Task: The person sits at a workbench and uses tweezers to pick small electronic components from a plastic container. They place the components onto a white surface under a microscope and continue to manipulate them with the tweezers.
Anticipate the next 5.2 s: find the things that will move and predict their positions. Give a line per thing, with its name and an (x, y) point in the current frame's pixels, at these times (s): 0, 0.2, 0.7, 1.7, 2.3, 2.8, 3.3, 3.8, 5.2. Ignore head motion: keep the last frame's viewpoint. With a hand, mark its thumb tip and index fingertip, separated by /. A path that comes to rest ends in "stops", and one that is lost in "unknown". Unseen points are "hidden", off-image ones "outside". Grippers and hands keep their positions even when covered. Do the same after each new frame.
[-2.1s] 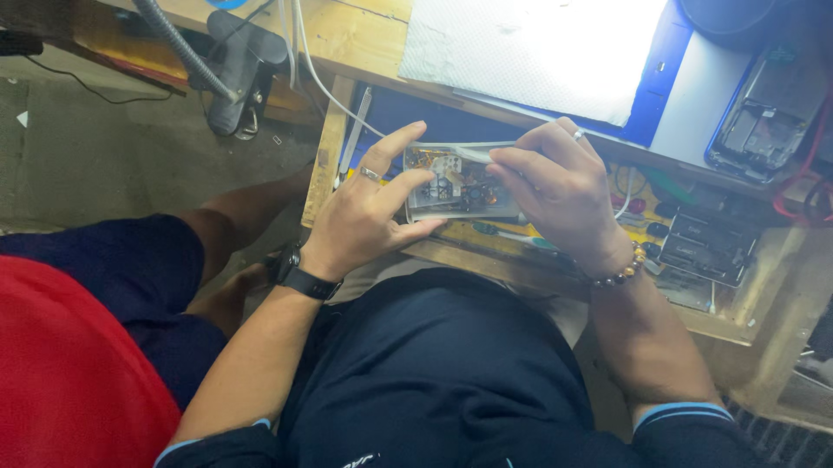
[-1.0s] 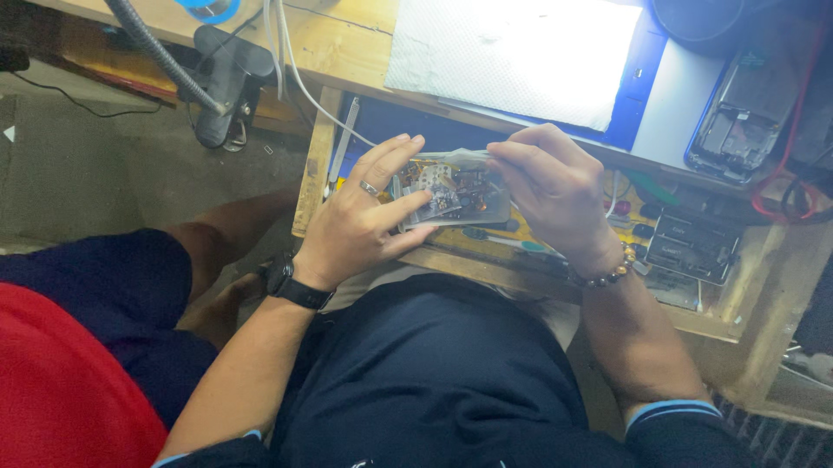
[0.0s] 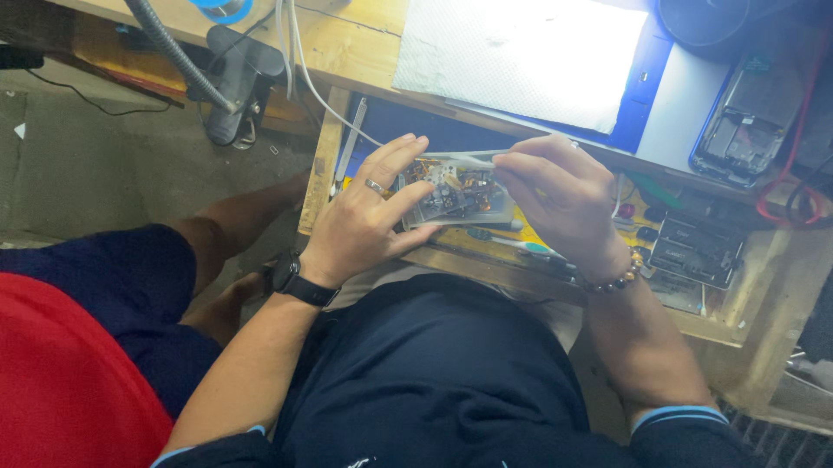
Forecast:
small clear packet with QR label: (470, 161) (469, 169) (475, 156) (456, 176) (483, 132) (486, 131) (488, 128) (499, 133) (406, 142)
small clear packet with QR label: hidden hidden hidden hidden (454, 180) (458, 177) (452, 156) (441, 127) (413, 156)
left hand: (437, 227)/(429, 186) (435, 226)/(421, 180) (437, 227)/(415, 153) (433, 224)/(428, 169) (435, 226)/(427, 171) (434, 203)/(446, 175) (423, 157)/(429, 142) (415, 136)/(414, 132) (404, 147)/(403, 137)
right hand: (495, 169)/(499, 158) (493, 179)/(498, 169) (501, 167)/(507, 161) (473, 210)/(481, 171) (510, 149)/(506, 141) (512, 149)/(509, 133) (516, 143)/(518, 127) (528, 142)/(521, 139) (494, 155)/(495, 145)

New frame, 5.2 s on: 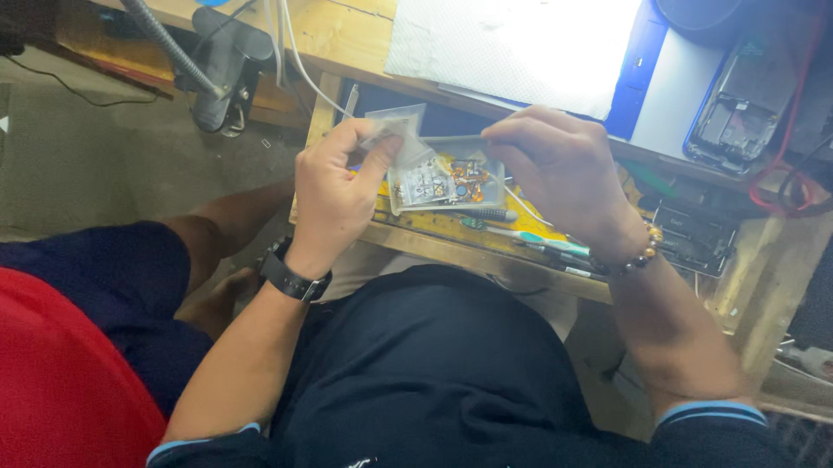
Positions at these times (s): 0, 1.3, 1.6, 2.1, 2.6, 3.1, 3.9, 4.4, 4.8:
small clear packet with QR label: (397, 134) (353, 122) (352, 122) (362, 125) (371, 130) (380, 145) (379, 137) (374, 132) (371, 130)
small clear packet with QR label: (405, 148) (366, 136) (366, 136) (375, 139) (384, 143) (393, 158) (393, 152) (389, 146) (388, 144)
left hand: (395, 139)/(394, 129) (344, 126)/(353, 119) (342, 125)/(351, 121) (351, 126)/(362, 122) (361, 131)/(369, 128) (369, 146)/(379, 143) (370, 139)/(377, 137) (366, 134)/(374, 131) (364, 134)/(372, 132)
right hand: (487, 147)/(488, 137) (448, 145)/(449, 144) (439, 145)/(440, 146) (477, 163)/(469, 156) (492, 177)/(488, 160) (479, 227)/(472, 197) (466, 187)/(468, 162) (468, 179)/(468, 171) (447, 177)/(432, 157)

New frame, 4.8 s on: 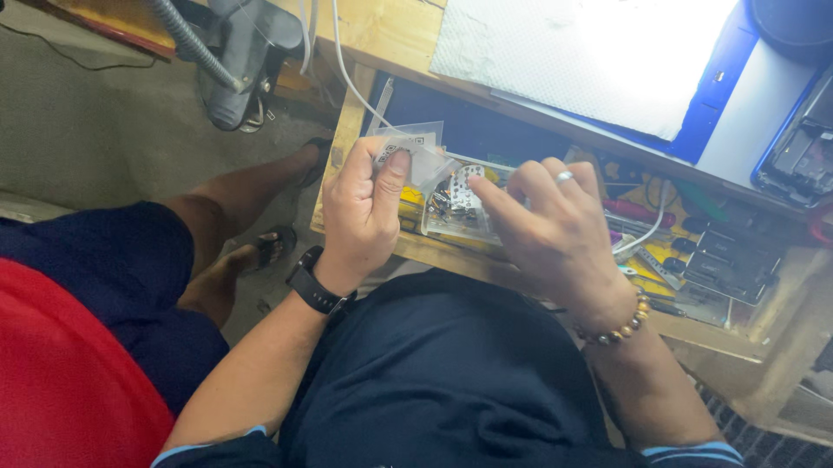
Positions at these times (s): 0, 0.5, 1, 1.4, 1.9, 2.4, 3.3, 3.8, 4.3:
white dotted sheet of small components: (466, 186) (475, 201) (482, 213) (468, 200) (465, 218) (471, 221) stops
right hand: (489, 204)/(476, 182) (498, 214)/(488, 211) (518, 229)/(494, 213) (477, 209)/(481, 177) (467, 219)/(466, 190) (477, 220)/(483, 198) (476, 190)/(474, 189) (478, 198)/(471, 193) (474, 192)/(472, 196)

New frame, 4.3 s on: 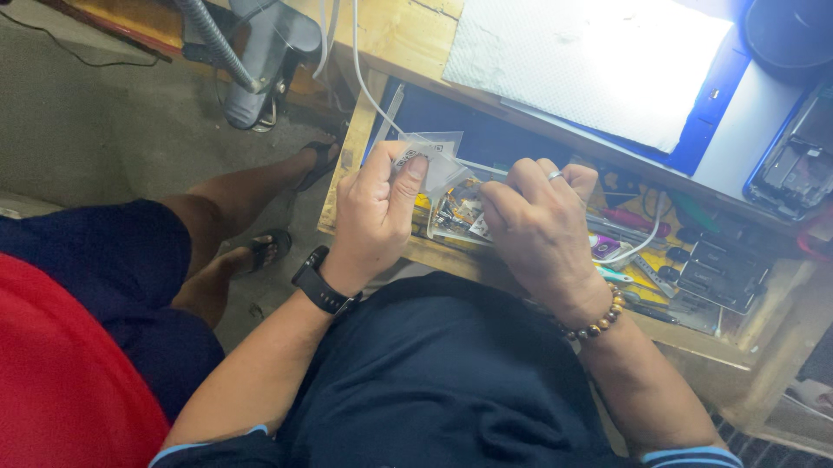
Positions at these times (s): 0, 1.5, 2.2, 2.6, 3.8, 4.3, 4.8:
small clear packet with QR label: (431, 156) hidden (502, 217) (512, 201) stops
tiny electronic component: (476, 190) (583, 199) (728, 59) hidden hidden hidden hidden
left hand: (420, 161)/(420, 155) (520, 214)/(510, 205) (553, 196)/(551, 185) (693, 72)/(712, 60) (721, 35)/(730, 11) (738, 44)/(753, 10) (771, 44)/(799, 13)
right hand: (487, 198)/(485, 201) (596, 193)/(583, 194) (699, 75)/(705, 89) (755, 62)/(782, 29) (742, 73)/(752, 62) (757, 68)/(740, 69) (733, 88)/(742, 87)

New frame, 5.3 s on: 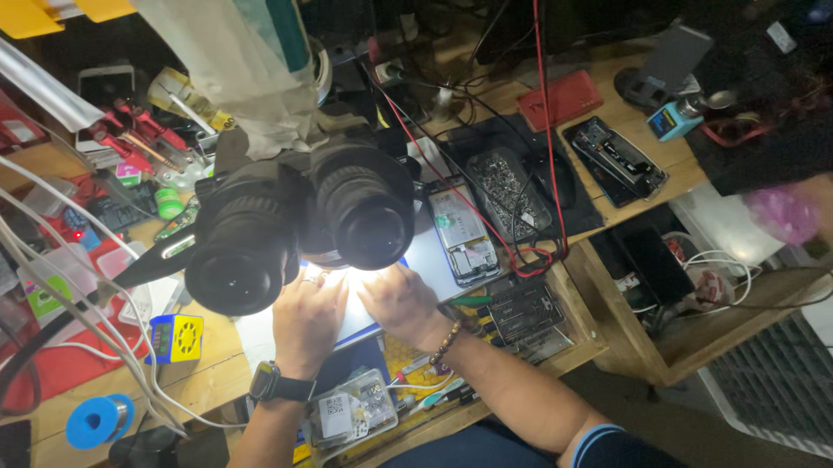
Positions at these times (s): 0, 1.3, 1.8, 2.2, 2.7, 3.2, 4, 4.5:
right hand: (361, 289)/(366, 286) (358, 278)/(360, 267) (364, 274)/(363, 264) (368, 279)/(367, 262) (359, 277)/(362, 258) (363, 279)/(365, 273) (363, 280)/(366, 275) (362, 271)/(364, 269)

